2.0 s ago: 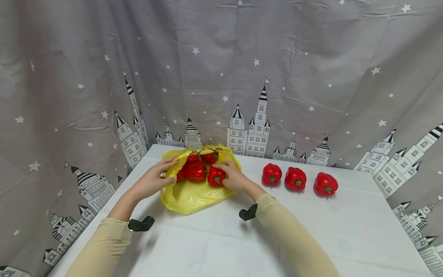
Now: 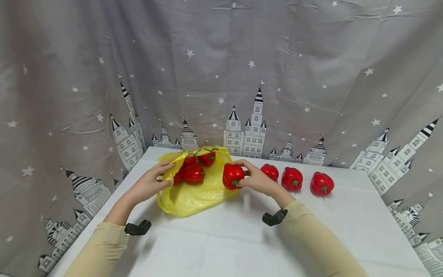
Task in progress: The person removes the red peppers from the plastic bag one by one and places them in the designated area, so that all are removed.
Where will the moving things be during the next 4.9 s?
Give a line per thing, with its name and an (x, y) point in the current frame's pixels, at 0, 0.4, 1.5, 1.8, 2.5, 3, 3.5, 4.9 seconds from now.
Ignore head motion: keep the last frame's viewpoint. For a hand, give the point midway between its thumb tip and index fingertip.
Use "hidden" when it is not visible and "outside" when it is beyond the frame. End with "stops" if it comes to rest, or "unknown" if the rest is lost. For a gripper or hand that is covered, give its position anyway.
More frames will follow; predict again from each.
red bell pepper: (233, 176) (260, 171) (334, 172) (348, 176) (348, 189) stops
right hand: (226, 174) (253, 167) (326, 169) (340, 172) (340, 184) (342, 185) (347, 185) (291, 166)

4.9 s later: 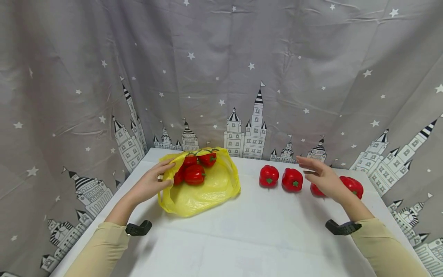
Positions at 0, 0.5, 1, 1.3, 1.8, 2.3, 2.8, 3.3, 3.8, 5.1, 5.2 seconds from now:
red bell pepper: (195, 175) (195, 175) (195, 175) (195, 175) (195, 174) (195, 173) (198, 178) (201, 182) (199, 185) (196, 187) (196, 187)
left hand: (167, 171) (166, 164) (163, 160) (161, 159) (164, 161) stops
right hand: (291, 166) (249, 176) (211, 179) (199, 176) (193, 170) (191, 171) (193, 175) (194, 180) (198, 182) (189, 182) (188, 183)

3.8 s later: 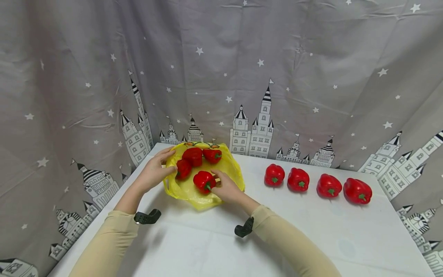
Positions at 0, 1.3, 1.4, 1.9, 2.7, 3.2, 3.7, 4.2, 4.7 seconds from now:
red bell pepper: (204, 182) (201, 184) (201, 184) (205, 186) (242, 190) (266, 200) (271, 202) stops
right hand: (203, 179) (194, 179) (194, 179) (197, 179) (235, 185) (257, 195) (263, 197) (263, 198) (272, 192)

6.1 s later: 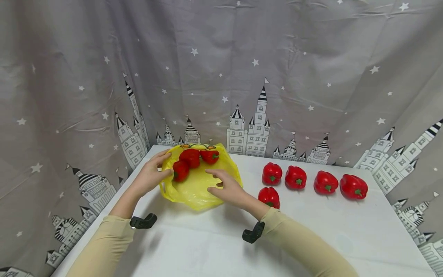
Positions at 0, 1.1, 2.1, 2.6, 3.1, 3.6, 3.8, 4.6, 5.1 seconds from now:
red bell pepper: (181, 171) (180, 171) (180, 173) (180, 173) (195, 177) (207, 182) (207, 184) (207, 185) (210, 179)
right hand: (198, 179) (176, 168) (176, 169) (168, 169) (185, 172) (198, 180) (200, 181) (200, 180) (203, 174)

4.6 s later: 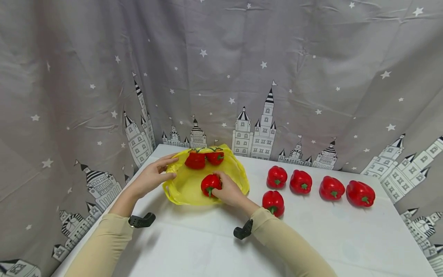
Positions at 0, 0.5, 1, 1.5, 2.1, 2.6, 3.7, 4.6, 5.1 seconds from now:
red bell pepper: (211, 185) (215, 180) (234, 179) (261, 178) (290, 186) (303, 202) (305, 211) stops
right hand: (205, 181) (208, 175) (228, 174) (254, 174) (282, 182) (295, 198) (297, 206) (299, 207) (313, 196)

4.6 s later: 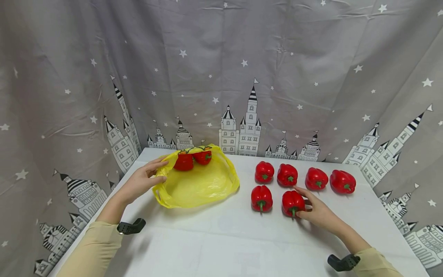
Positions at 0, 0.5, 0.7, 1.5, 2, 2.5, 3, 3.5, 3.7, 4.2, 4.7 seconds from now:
right hand: (286, 200) (298, 189) (288, 182) (206, 178) (195, 170) (187, 164) (184, 164) (183, 167) (184, 164) (177, 162) (177, 164)

